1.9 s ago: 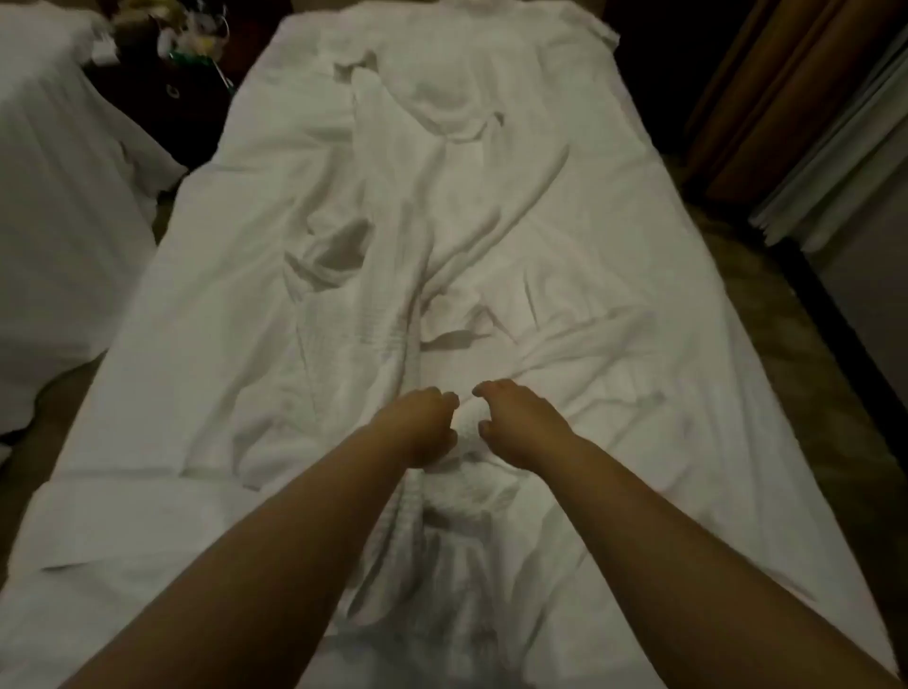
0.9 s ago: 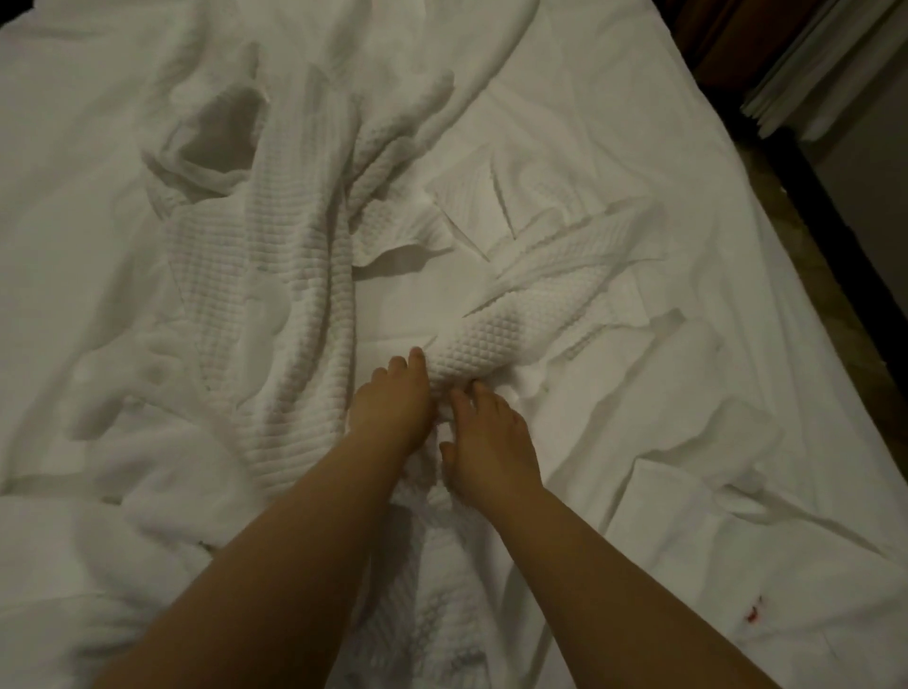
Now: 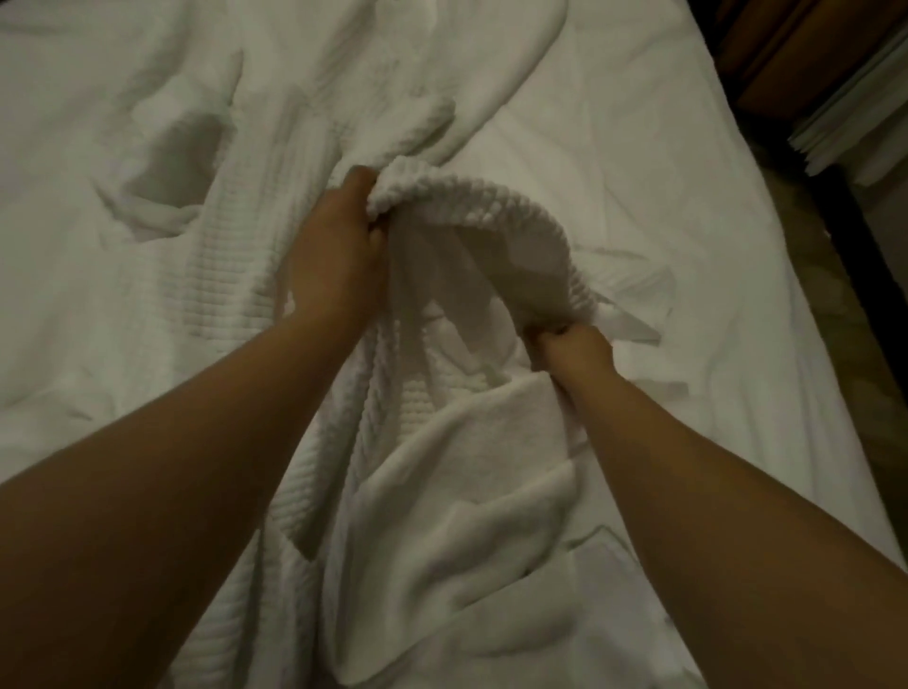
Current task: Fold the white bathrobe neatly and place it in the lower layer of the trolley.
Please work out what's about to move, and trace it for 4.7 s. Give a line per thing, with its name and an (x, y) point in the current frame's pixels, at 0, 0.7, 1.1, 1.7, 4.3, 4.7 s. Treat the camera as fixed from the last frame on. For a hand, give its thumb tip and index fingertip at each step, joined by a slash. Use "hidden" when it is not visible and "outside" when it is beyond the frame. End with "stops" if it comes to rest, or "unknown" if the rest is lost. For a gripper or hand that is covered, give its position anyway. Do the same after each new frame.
white waffle-textured towel with embossed emblem: (440, 284) (422, 323) (422, 323) (419, 306) (325, 624) (269, 601)
white cloth with red flower logo: (511, 554) (555, 541) (638, 575) outside stops
left hand: (372, 204)/(379, 175) (365, 459)/(326, 351) (330, 517)/(355, 446) (290, 407)/(287, 374) outside unknown
right hand: (534, 330)/(539, 349) (498, 492)/(494, 487) (537, 493)/(553, 445) (579, 460)/(563, 498) outside outside

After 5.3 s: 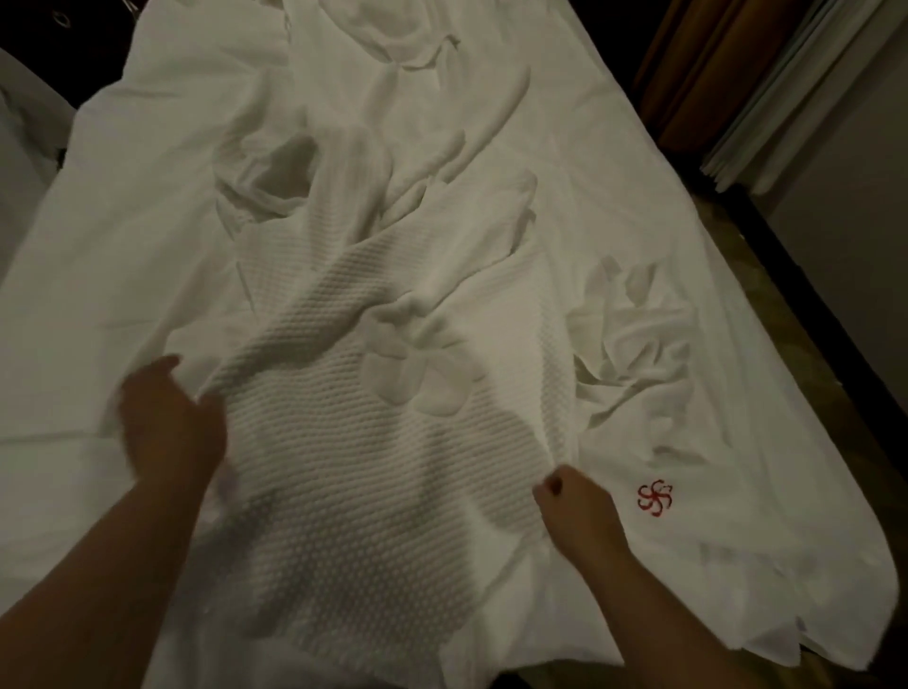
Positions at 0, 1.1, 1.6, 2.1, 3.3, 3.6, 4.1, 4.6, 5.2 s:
white waffle-textured towel with embossed emblem: (404, 398) (502, 231) (457, 266) (455, 255) (386, 382) (384, 386) (383, 401) (398, 456) (428, 317)
left hand: (214, 390)/(174, 358) (424, 144)/(412, 147) (379, 165)/(375, 172) (355, 129)/(324, 98) (167, 499)/(137, 450) (150, 528)/(138, 521) (159, 489)/(169, 482) (144, 564)/(166, 555) (258, 136)/(266, 137)
right hand: (538, 477)/(544, 498) (572, 160)/(579, 168) (528, 212)/(543, 224) (592, 178)/(609, 178) (397, 679)/(418, 595) (495, 621)/(491, 591) (576, 656)/(545, 616) outside/(576, 675) (656, 255)/(650, 265)

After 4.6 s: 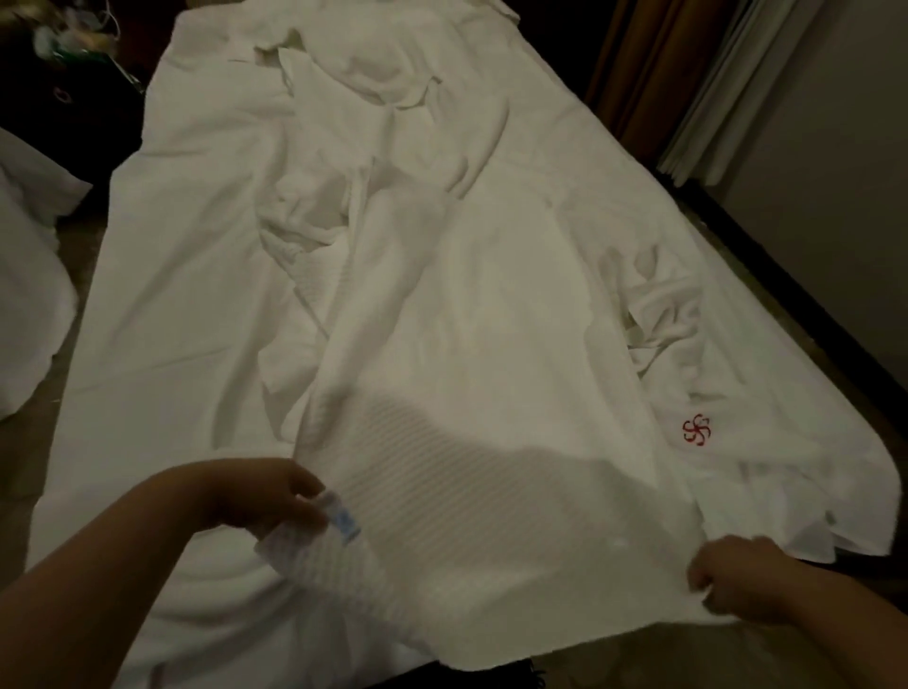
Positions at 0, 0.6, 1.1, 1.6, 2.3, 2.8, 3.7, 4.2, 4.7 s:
white waffle-textured towel with embossed emblem: (482, 426) (491, 305) (456, 300) (464, 292) (479, 286) (465, 268) (458, 295) (462, 298) (464, 375)
left hand: (320, 524)/(328, 520) (347, 173)/(349, 174) unknown
right hand: (695, 589)/(670, 575) (667, 231)/(662, 240) (581, 196)/(578, 205) (535, 231)/(536, 212) (428, 331)/(440, 315) (352, 298)/(348, 302) (609, 324)/(627, 328) (667, 350)/(675, 355) (648, 477)/(657, 476)

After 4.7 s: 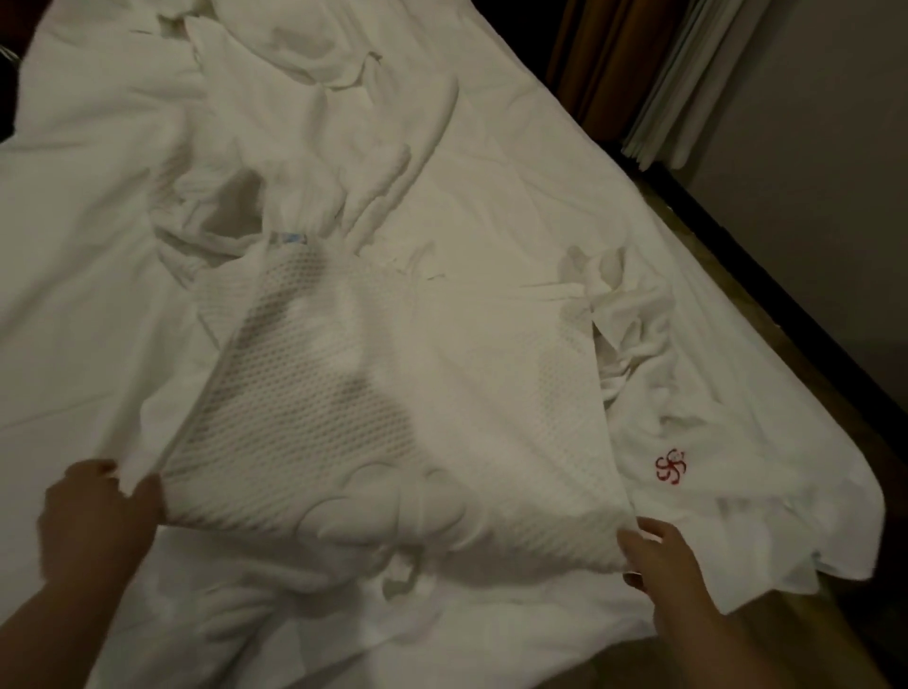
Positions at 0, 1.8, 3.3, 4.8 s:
white waffle-textured towel with embossed emblem: (404, 412) (472, 398) (400, 397) (475, 393)
left hand: (155, 474)/(110, 471) (441, 505)/(449, 481) (325, 477)/(320, 491) (402, 364)/(393, 353)
right hand: (617, 532)/(627, 525) (588, 227)/(600, 239) (480, 496)/(478, 485) (522, 317)/(519, 318)

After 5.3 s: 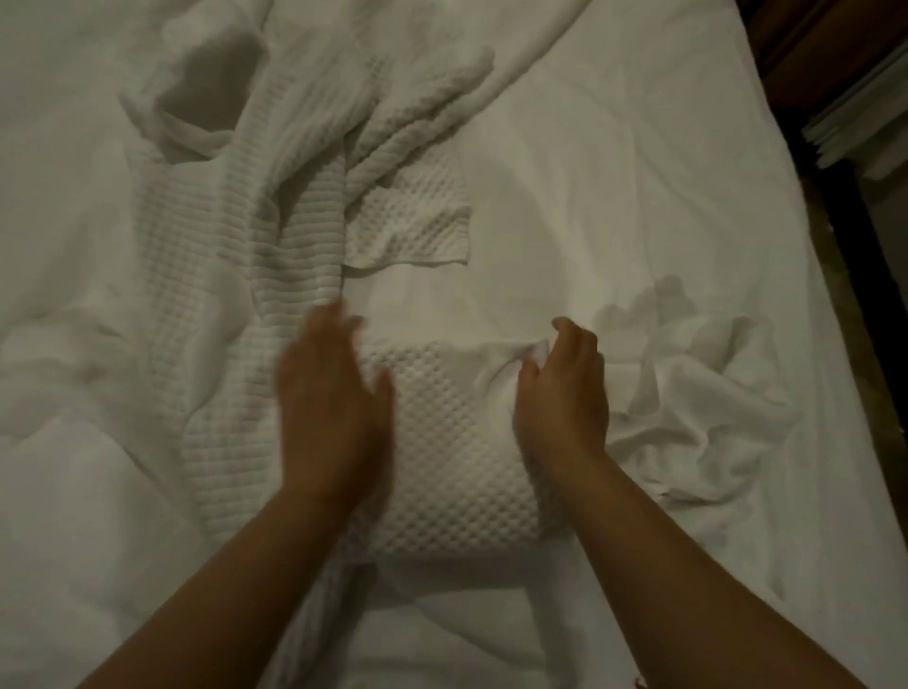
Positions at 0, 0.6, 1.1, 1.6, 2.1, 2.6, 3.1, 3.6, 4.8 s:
white waffle-textured towel with embossed emblem: (440, 448) (436, 447) (444, 343) (429, 456) (411, 468) (438, 484) outside hidden hidden
left hand: (382, 360)/(356, 315) (467, 420)/(448, 346) (403, 279)/(445, 276) (374, 459)/(350, 449) (421, 503)/(336, 435) (405, 494)/(332, 432) outside unknown
right hand: (542, 344)/(557, 320) (478, 376)/(524, 319) (440, 313)/(473, 281) (410, 631)/(399, 589) (466, 449)/(490, 383) (472, 482)/(487, 415) outside unknown

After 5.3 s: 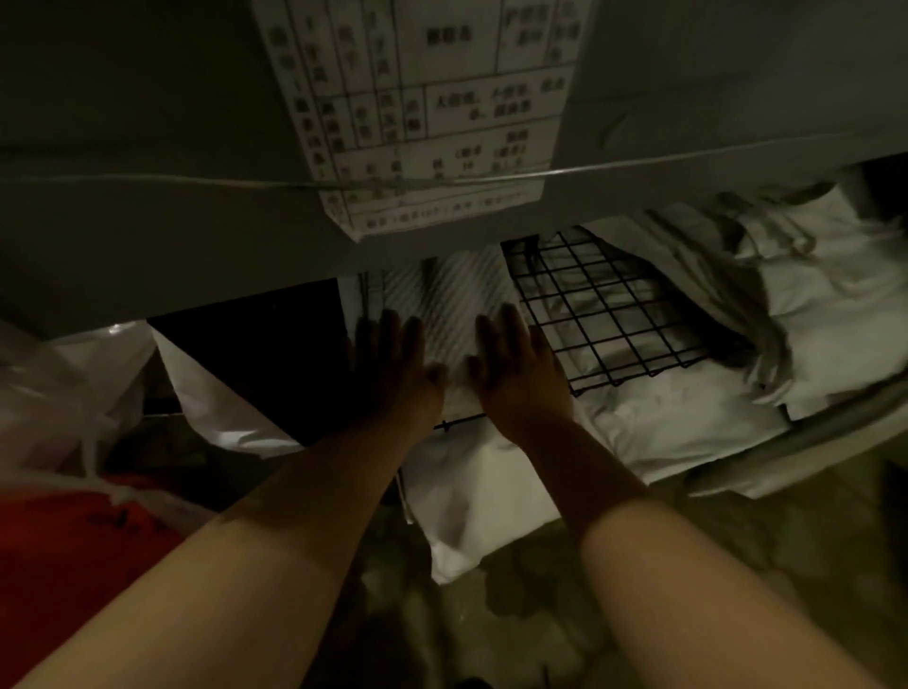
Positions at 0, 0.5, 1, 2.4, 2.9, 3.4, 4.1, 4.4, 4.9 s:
white waffle-textured towel with embossed emblem: (443, 327) (410, 333) hidden hidden hidden hidden hidden hidden hidden
left hand: (439, 352)/(407, 303) (626, 471)/(650, 421) unknown
right hand: (468, 353)/(481, 308) (696, 540)/(715, 502) unknown

